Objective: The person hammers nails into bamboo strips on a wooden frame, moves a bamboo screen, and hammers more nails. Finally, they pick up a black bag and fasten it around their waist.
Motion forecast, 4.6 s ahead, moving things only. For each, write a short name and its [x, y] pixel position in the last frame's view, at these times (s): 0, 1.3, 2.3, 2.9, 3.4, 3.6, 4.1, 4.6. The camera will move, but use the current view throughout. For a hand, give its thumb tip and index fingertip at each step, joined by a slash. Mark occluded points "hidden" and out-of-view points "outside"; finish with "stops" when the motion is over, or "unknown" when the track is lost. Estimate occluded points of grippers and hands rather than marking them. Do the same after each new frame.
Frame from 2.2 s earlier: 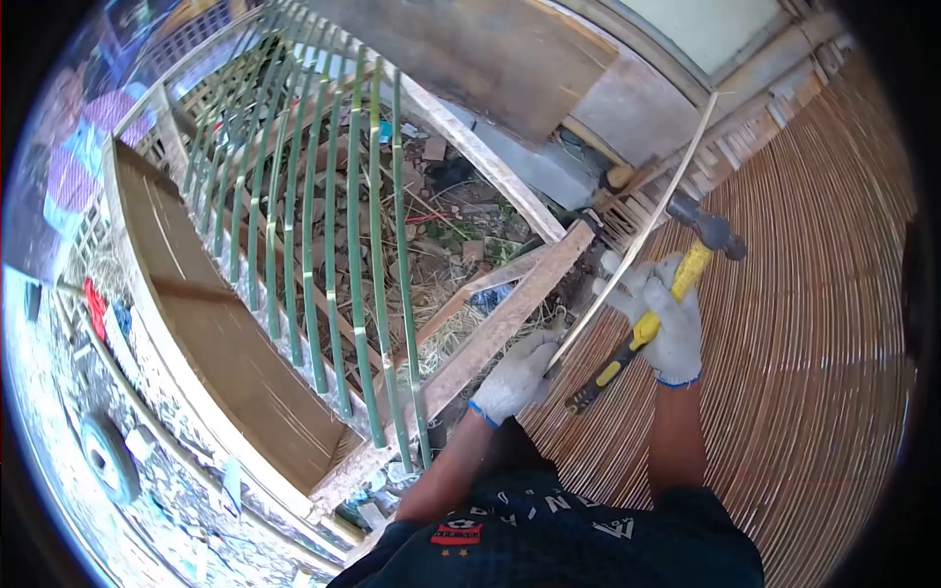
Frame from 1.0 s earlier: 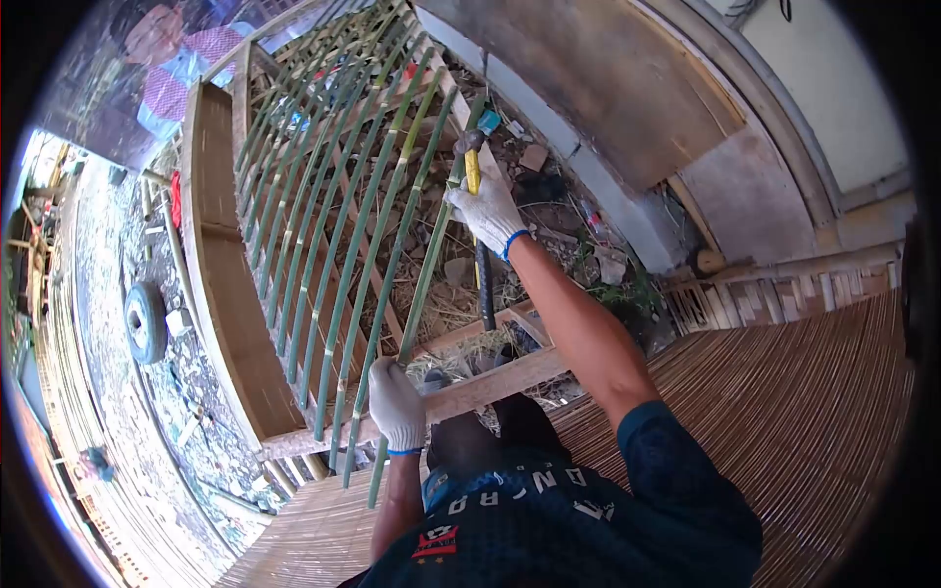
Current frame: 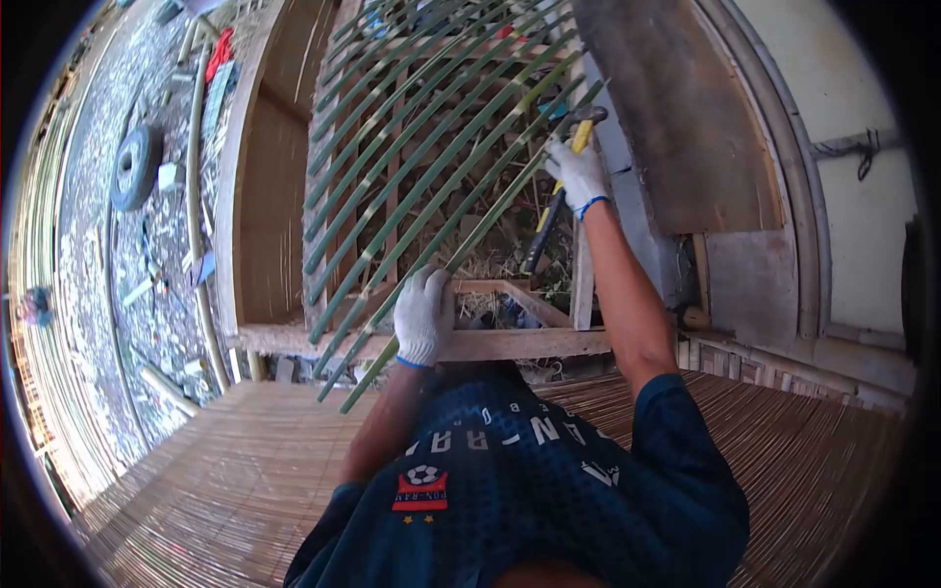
hammer with yellow and black handle: [566, 169] [573, 172] [585, 247] [591, 252] [615, 287] [626, 300] [625, 261] [605, 136]
long green bamboo strip: [476, 237] [443, 273] [527, 216] [592, 167] [574, 192] [574, 192] [574, 192] [497, 215]
left hand: [447, 285]/[444, 273] [302, 383]/[296, 385] [441, 259]/[440, 233] [561, 232]/[567, 236] [590, 249]/[592, 232] [580, 269]/[602, 255] [575, 236]/[573, 235] [379, 337]/[378, 332]
right hand: [550, 145]/[568, 131] [560, 138]/[558, 135] [575, 237]/[571, 218] [588, 243]/[588, 233] [622, 279]/[620, 263] [636, 285]/[628, 278] [618, 221]/[610, 231] [593, 93]/[594, 109]

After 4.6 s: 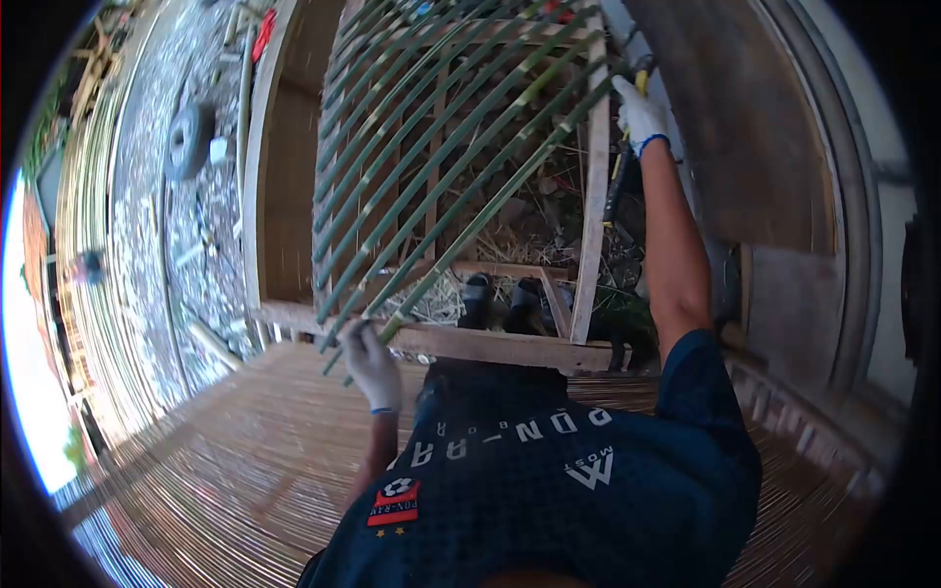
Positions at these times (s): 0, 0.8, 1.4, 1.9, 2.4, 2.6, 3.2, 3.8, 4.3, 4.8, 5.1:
hammer with yellow and black handle: [629, 129] [626, 130] [641, 122] [635, 108] [636, 122] [634, 120] [628, 118] [627, 127] [626, 126] [627, 130] [648, 163]
long green bamboo strip: [485, 218] [474, 235] [488, 218] [472, 229] [450, 255] [450, 254] [474, 222] stops
left hand: [366, 328]/[367, 323] [352, 383]/[355, 380] [322, 390]/[330, 393] [339, 388]/[333, 385] [324, 388]/[331, 391] [325, 386]/[333, 389] [316, 385]/[324, 389] [312, 390]/[322, 391] [311, 392]/[323, 394] [318, 414]/[318, 408] [280, 365]/[260, 354]
right hand: [614, 80]/[618, 97] [604, 76]/[605, 86] [624, 81]/[625, 82] [609, 83]/[612, 90] [609, 76]/[615, 79] [610, 77]/[613, 82] [606, 88]/[610, 90] [606, 95]/[610, 98] [606, 95]/[608, 98] [611, 97]/[613, 103] [626, 123]/[628, 132]

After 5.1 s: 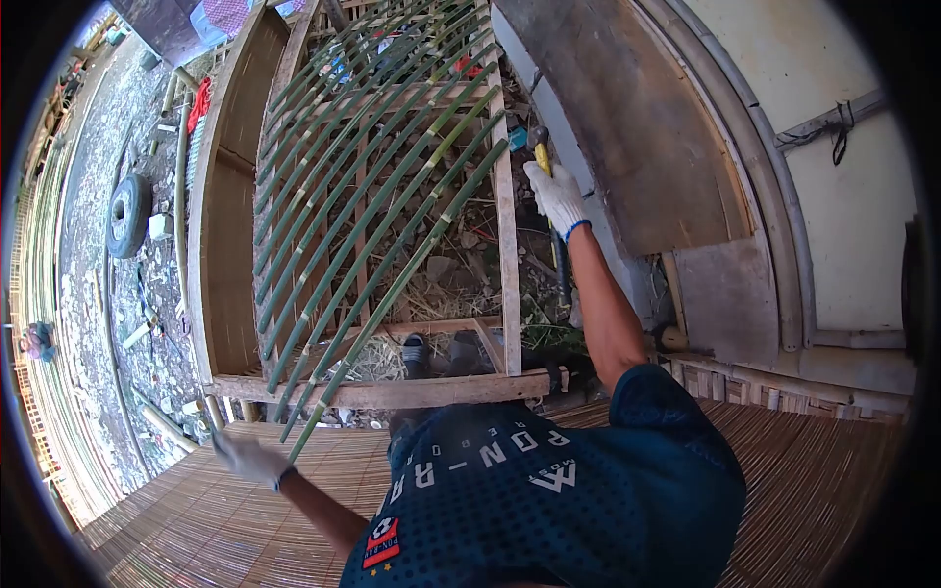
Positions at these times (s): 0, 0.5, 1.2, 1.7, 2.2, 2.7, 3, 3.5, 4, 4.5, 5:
hammer with yellow and black handle: [551, 198] [576, 265] [569, 228] [544, 187] [548, 183] [546, 173] [546, 173] [543, 174] [543, 173] [573, 253] [493, 321]
long green bamboo strip: [400, 284] [409, 257] [416, 246] [420, 242] [421, 248] [418, 259] [418, 257] [417, 258] [418, 258] [394, 294] [394, 294]
left hand: [239, 433]/[219, 423] [457, 153]/[460, 147] [509, 143]/[504, 139] [507, 143]/[502, 139] [505, 143]/[499, 140] [505, 145]/[499, 143] [505, 142]/[499, 141] [504, 144]/[499, 143] [504, 145]/[500, 144] [442, 154]/[451, 143] [409, 289]/[395, 253]
right hand: [527, 166]/[530, 175] [556, 220]/[558, 220] [557, 194]/[567, 179] [536, 152]/[540, 146] [537, 153]/[547, 138] [535, 149]/[544, 129] [533, 151]/[540, 131] [529, 152]/[538, 133] [530, 150]/[539, 131] [562, 224]/[561, 215] [451, 308]/[456, 299]

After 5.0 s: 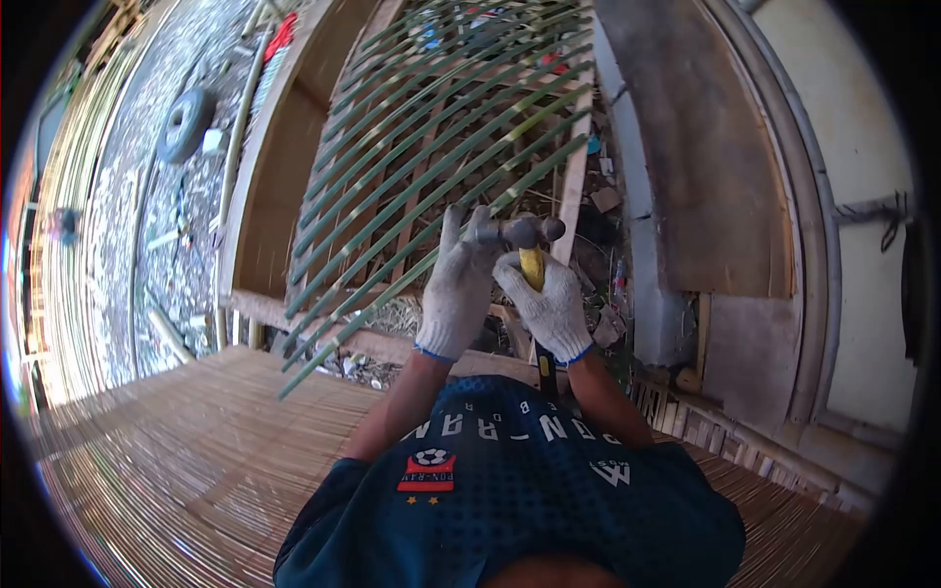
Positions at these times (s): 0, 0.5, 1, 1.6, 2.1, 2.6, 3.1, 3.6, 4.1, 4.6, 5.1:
hammer with yellow and black handle: [538, 298] [423, 342] [366, 348] [373, 345] [386, 365] [381, 372] [380, 368] [376, 345] [423, 323] [580, 246] [604, 198]
long green bamboo strip: [426, 263] [426, 263] [433, 266] [432, 267] [440, 261] [462, 260] [454, 263] [449, 262] [452, 256] [449, 253] [442, 252]
left hand: [467, 243]/[459, 208] [368, 321]/[349, 291] [321, 342]/[330, 317] [308, 354]/[305, 349] [331, 345]/[326, 341] [337, 343]/[331, 339] [336, 343]/[329, 340] [336, 342]/[330, 338] stops
right hand: [502, 274]/[508, 268] [380, 334]/[393, 321] [330, 344]/[342, 330] [349, 336]/[356, 318] [379, 374]/[387, 366] [375, 377]/[379, 361] [371, 372]/[380, 359] [358, 344]/[366, 319] [404, 319]/[421, 298] [577, 226]/[582, 230] [602, 179]/[608, 187]

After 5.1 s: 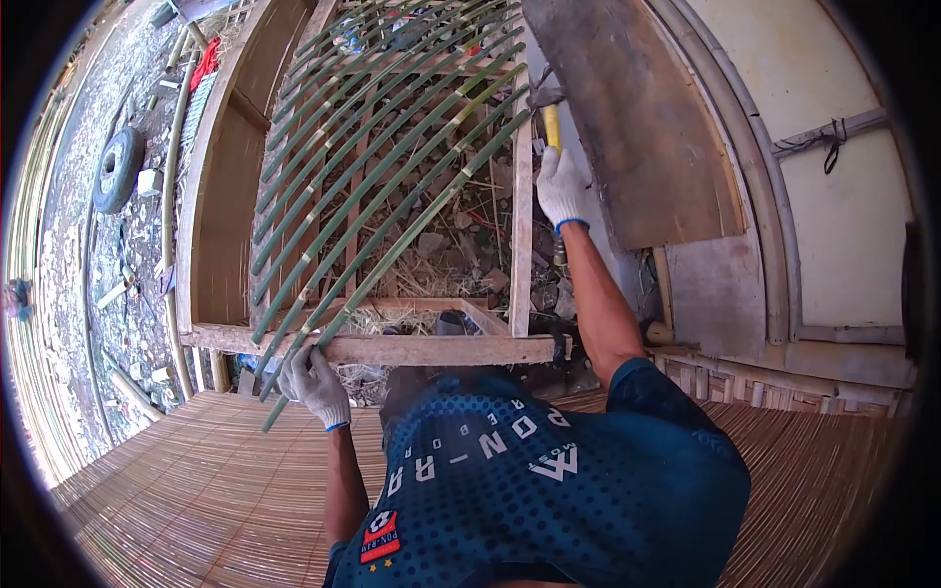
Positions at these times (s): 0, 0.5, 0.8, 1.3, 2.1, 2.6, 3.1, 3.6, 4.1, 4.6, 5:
hammer with yellow and black handle: [556, 165] [573, 149] [572, 149] [578, 136] [565, 147] [490, 228] [372, 361] [362, 370] [380, 376] [363, 377] [370, 389]
long green bamboo strip: [396, 251] [392, 254] [393, 252] [397, 250] [395, 254] [390, 270] stops
left hand: [315, 352]/[312, 348] [315, 351]/[312, 349] [315, 353]/[311, 350] [313, 352]/[310, 349] [314, 353]/[309, 349] [316, 361]/[307, 359] [317, 355]/[310, 355] [319, 356]/[311, 358] [311, 363]/[300, 361] [296, 376]/[289, 388] [297, 376]/[291, 390]
right hand: [553, 146]/[558, 154] [562, 134]/[567, 143] [560, 136]/[566, 146] [562, 126]/[571, 136] [550, 141]/[561, 150] [479, 223]/[485, 243] [364, 368]/[373, 358] [356, 377]/[362, 363] [369, 386]/[373, 363] [354, 388]/[356, 369] [347, 393]/[350, 382]

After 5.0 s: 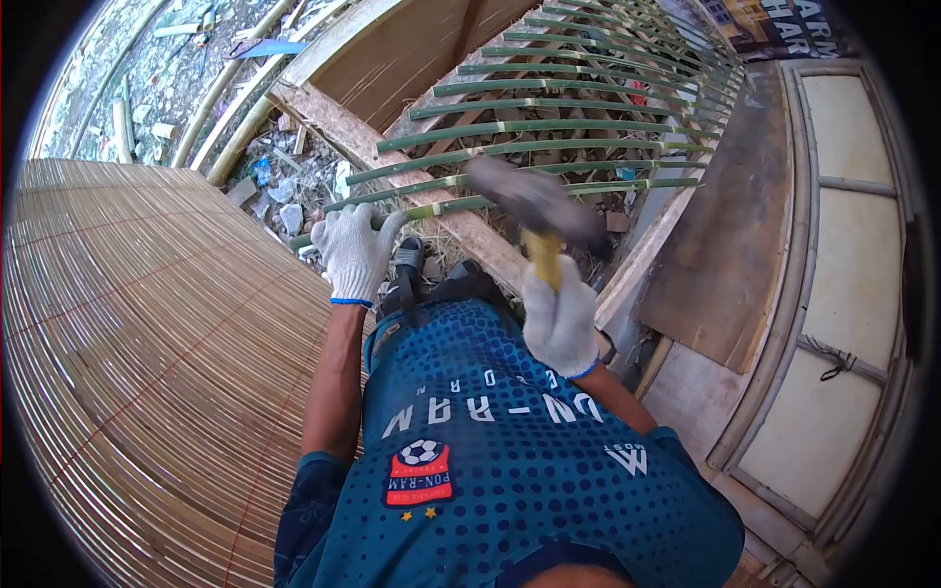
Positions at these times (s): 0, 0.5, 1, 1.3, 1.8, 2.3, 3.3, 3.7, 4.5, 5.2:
hammer with yellow and black handle: [551, 287] [527, 289] [512, 279] [614, 287] [615, 312] stops
long green bamboo strip: [493, 197] [491, 199] [503, 197] [536, 191] [545, 174] stops
left hand: [406, 218]/[377, 226] [403, 217]/[376, 224] [401, 214]/[377, 220] [450, 201]/[434, 177] [545, 191]/[569, 145] [574, 201]/[590, 141] [636, 110]/[635, 72] [642, 88]/[625, 58] [636, 72]/[608, 57] [639, 72]/[618, 54]
right hand: [522, 275]/[525, 266] [501, 277]/[509, 270] [501, 278]/[515, 282] [606, 281]/[614, 292] [608, 304]/[629, 305] [613, 305]/[627, 306] stops

